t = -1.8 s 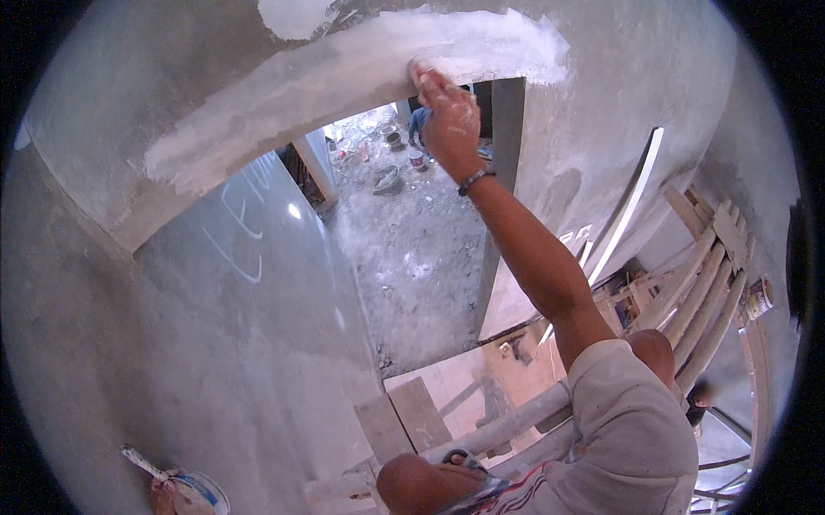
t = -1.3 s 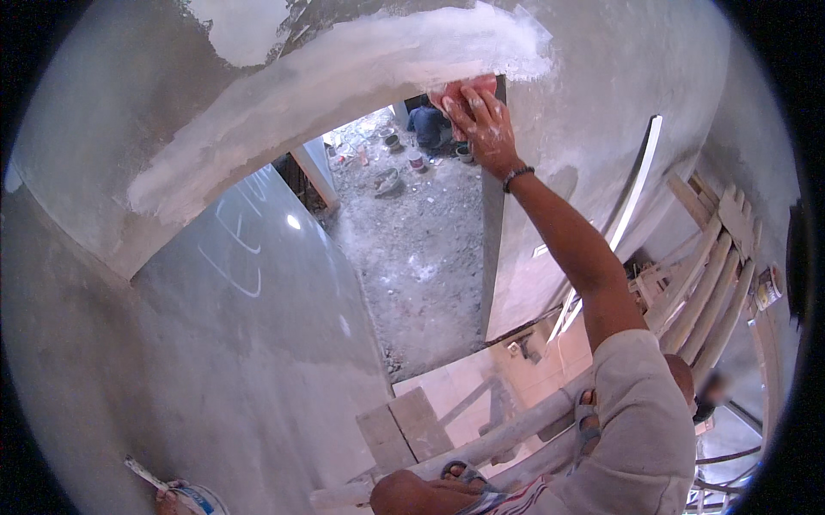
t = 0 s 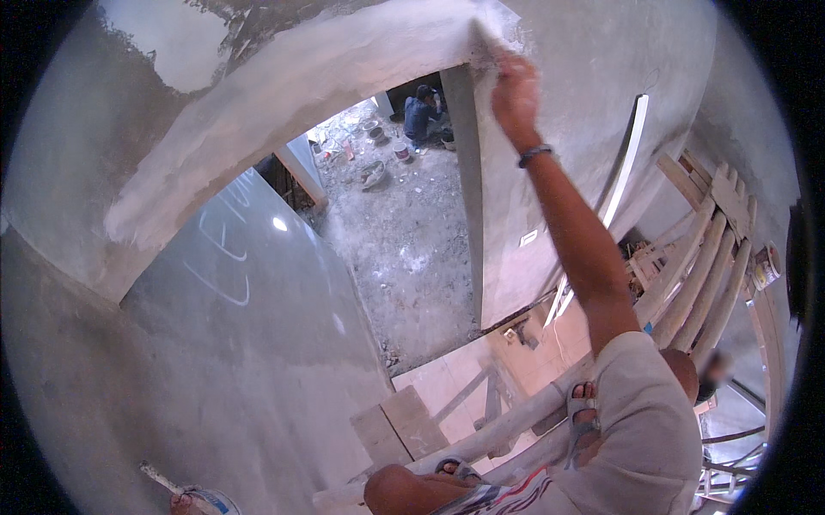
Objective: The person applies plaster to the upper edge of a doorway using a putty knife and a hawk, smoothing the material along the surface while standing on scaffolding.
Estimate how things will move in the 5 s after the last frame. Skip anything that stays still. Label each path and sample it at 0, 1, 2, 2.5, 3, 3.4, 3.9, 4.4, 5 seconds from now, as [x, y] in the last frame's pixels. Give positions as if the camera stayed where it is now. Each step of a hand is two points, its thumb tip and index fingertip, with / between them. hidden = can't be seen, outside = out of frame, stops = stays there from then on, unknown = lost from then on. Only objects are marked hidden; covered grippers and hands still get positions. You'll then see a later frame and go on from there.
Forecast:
red plastic plaster spreader: [492, 46] [486, 120] [505, 113] [470, 92] [486, 28] [503, 144] [517, 100] [499, 138] [515, 130]
white plaster tub with blue label: [210, 505] [276, 474] [337, 450] [351, 445] [376, 447] [403, 437] [440, 434] stops
plaster-covered metal putty knife: [161, 480] [225, 438] [284, 430] [301, 424] [324, 445] [319, 398] [337, 395] [338, 401] [332, 418]
left hand: [195, 474]/[197, 465] [254, 462]/[253, 444] [319, 444]/[316, 417] [333, 442]/[329, 413] [369, 453]/[359, 412] [377, 420]/[365, 399] [402, 416]/[392, 403] [396, 418]/[389, 404] [393, 431]/[385, 416]
right hand: [499, 70]/[493, 49] [512, 135]/[494, 111] [518, 132]/[499, 117] [467, 113]/[468, 86] [509, 42]/[490, 24] [508, 162]/[498, 142] [521, 119]/[518, 99] [499, 150]/[503, 127] [519, 147]/[508, 131]

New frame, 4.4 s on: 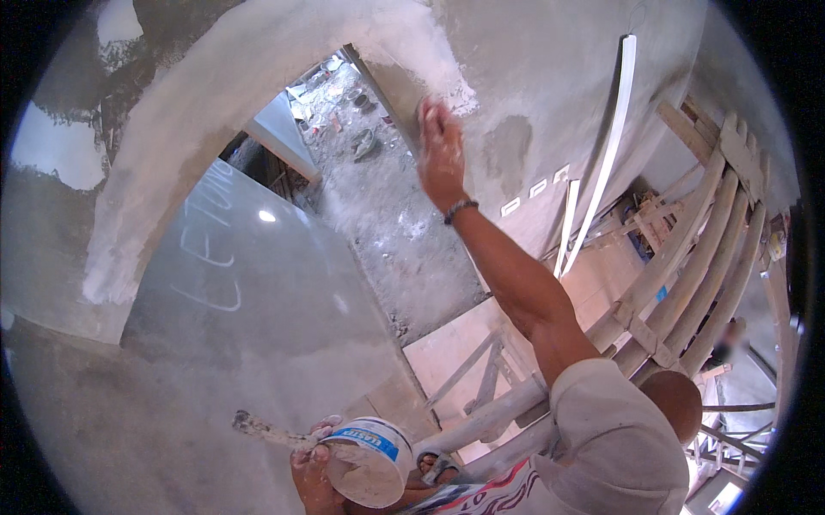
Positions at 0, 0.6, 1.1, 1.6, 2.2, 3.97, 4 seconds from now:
red plastic plaster spreader: [432, 118] [451, 105] [442, 136] [465, 100] [439, 144] [409, 12] [399, 12]
white plaster tub with blue label: [369, 462] [365, 469] [354, 482] [351, 479] stops
plaster-covered metal putty knife: [272, 434] [266, 450] [256, 472] [250, 472] [250, 472] [257, 473] [258, 474]
left hand: [322, 449]/[324, 432] [317, 462]/[317, 444] [304, 477]/[306, 459] [307, 479]/[307, 458] [299, 475]/[300, 458] [308, 480]/[311, 458] [308, 481]/[310, 459]
right hand: [435, 133]/[433, 104] [460, 125]/[440, 109] [442, 159]/[442, 128] [475, 115]/[457, 100] [438, 168]/[444, 138] [428, 25]/[393, 7] [412, 10]/outside

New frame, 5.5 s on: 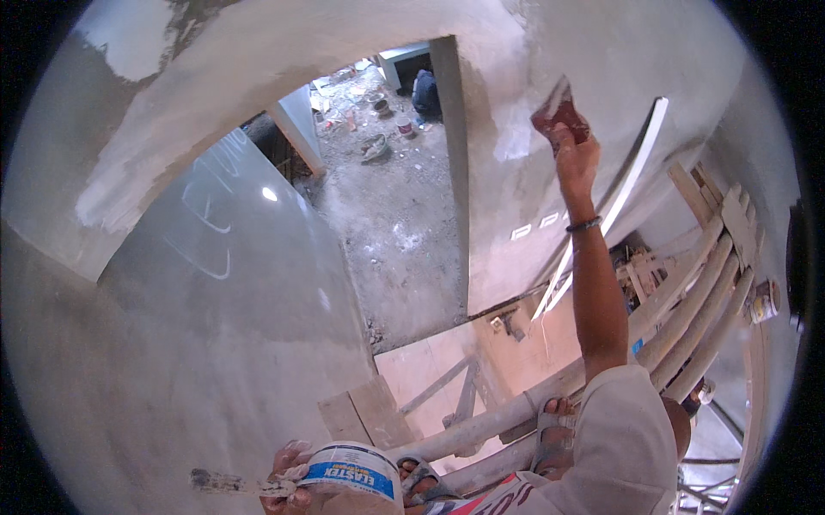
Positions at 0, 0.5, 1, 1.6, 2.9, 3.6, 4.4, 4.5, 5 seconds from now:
red plastic plaster spreader: [559, 113] [495, 148] [489, 160] [496, 177] [522, 118] [516, 162] [475, 156] [514, 129] [479, 100]
white plaster tub with blue label: [351, 482] [363, 473] [363, 474] [363, 477] [368, 465] [377, 462] [373, 459] [371, 460] [336, 471]
plaster-covered metal putty knife: [240, 485] [247, 472] [246, 474] [245, 481] [252, 473] [261, 460] [260, 462] [260, 466] [238, 464]
left hand: [299, 491]/[304, 457] [309, 480]/[312, 453] [314, 478]/[311, 449] [315, 483]/[308, 453] [324, 459]/[325, 436] [324, 452]/[320, 430] [323, 458]/[319, 435] [321, 470]/[317, 447] [290, 475]/[288, 445]
right hand: [557, 124]/[555, 112] [502, 166]/[495, 148] [486, 181]/[493, 153] [508, 188]/[504, 169] [519, 132]/[510, 107] [508, 185]/[514, 161] [479, 177]/[485, 150] [507, 151]/[508, 124] [499, 121]/[477, 92]

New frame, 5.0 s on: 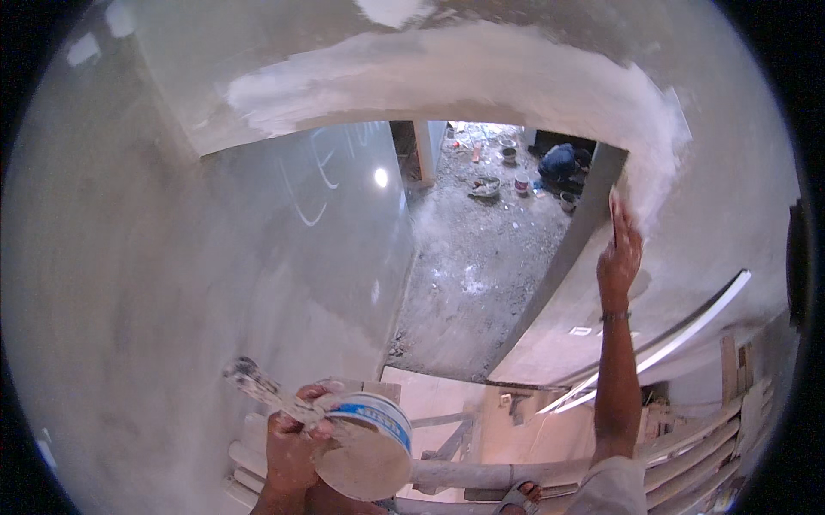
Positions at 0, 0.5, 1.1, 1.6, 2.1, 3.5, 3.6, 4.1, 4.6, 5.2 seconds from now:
red plastic plaster spreader: [616, 210] [569, 59] [261, 280] [322, 431] [359, 378] [318, 400] [321, 399] [352, 402] [338, 402] [324, 404]
white plaster tub with blue label: [363, 445] [156, 383] [235, 391] [279, 454] [345, 444] [344, 423] stops
plaster-covered metal putty knife: [273, 395] [98, 362] [194, 351] [234, 450] [320, 417] [352, 422] [351, 417] [373, 412] [380, 425] [364, 447]
left hand: [328, 429]/[328, 402] [127, 372]/[126, 353] [209, 369]/[221, 371] [253, 454]/[261, 456] [330, 428]/[333, 427] [318, 413]/[331, 415] [320, 410]/[332, 411] [351, 411]/[356, 410] [342, 411]/[340, 404] [327, 416]/[338, 421]
right hand: [622, 234]/[618, 202] [540, 74]/[567, 49] [259, 276]/[262, 261] [326, 423]/[321, 419] [371, 377]/[369, 371] [356, 414]/[353, 411] [359, 410]/[357, 406] [379, 410]/[375, 405] [391, 428]/[385, 422] [369, 458]/[371, 450]

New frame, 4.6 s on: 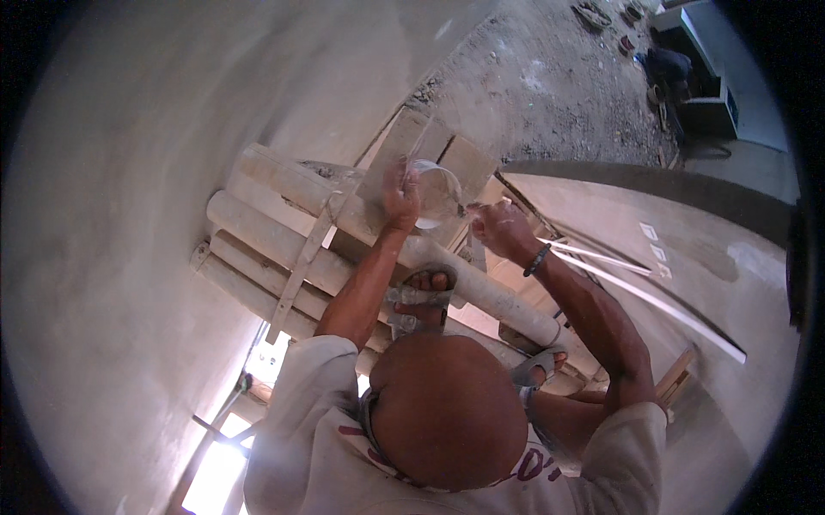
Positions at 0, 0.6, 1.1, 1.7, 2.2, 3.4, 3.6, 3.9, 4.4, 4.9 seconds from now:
red plastic plaster spreader: [412, 152] [378, 144] [379, 142] [371, 141] [360, 145] [392, 214] [373, 196] [384, 146] [414, 94] [434, 76]
plaster-covered metal putty knife: [464, 211] [418, 230] [413, 229] [419, 205] [436, 184] [473, 211] [475, 192] [452, 204] [423, 210] [433, 267]
left hand: [416, 169]/[413, 155] [380, 165]/[386, 173] [381, 163]/[386, 163] [372, 161]/[368, 162] [355, 159]/[352, 153] [354, 204]/[368, 166] [328, 192]/[339, 153] [357, 169]/[362, 124] [407, 116]/[397, 67] [400, 89]/[405, 67]
right hand: [480, 222]/[473, 209] [428, 251]/[429, 237] [424, 250]/[423, 236] [436, 246]/[438, 229] [470, 233]/[466, 211] [517, 225]/[516, 217] [523, 218]/[519, 202] [477, 230]/[470, 214] [431, 223]/[434, 207] [500, 146]/[488, 117]

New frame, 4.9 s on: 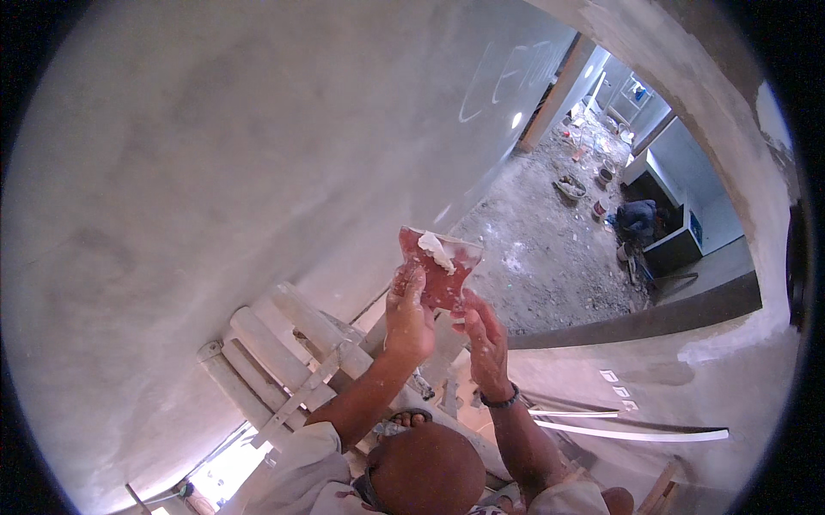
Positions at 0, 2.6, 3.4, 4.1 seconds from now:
red plastic plaster spreader: [438, 267] outside [618, 0] outside
left hand: [419, 272]/[423, 259] [613, 25]/[604, 6] [613, 22]/[618, 5] outside

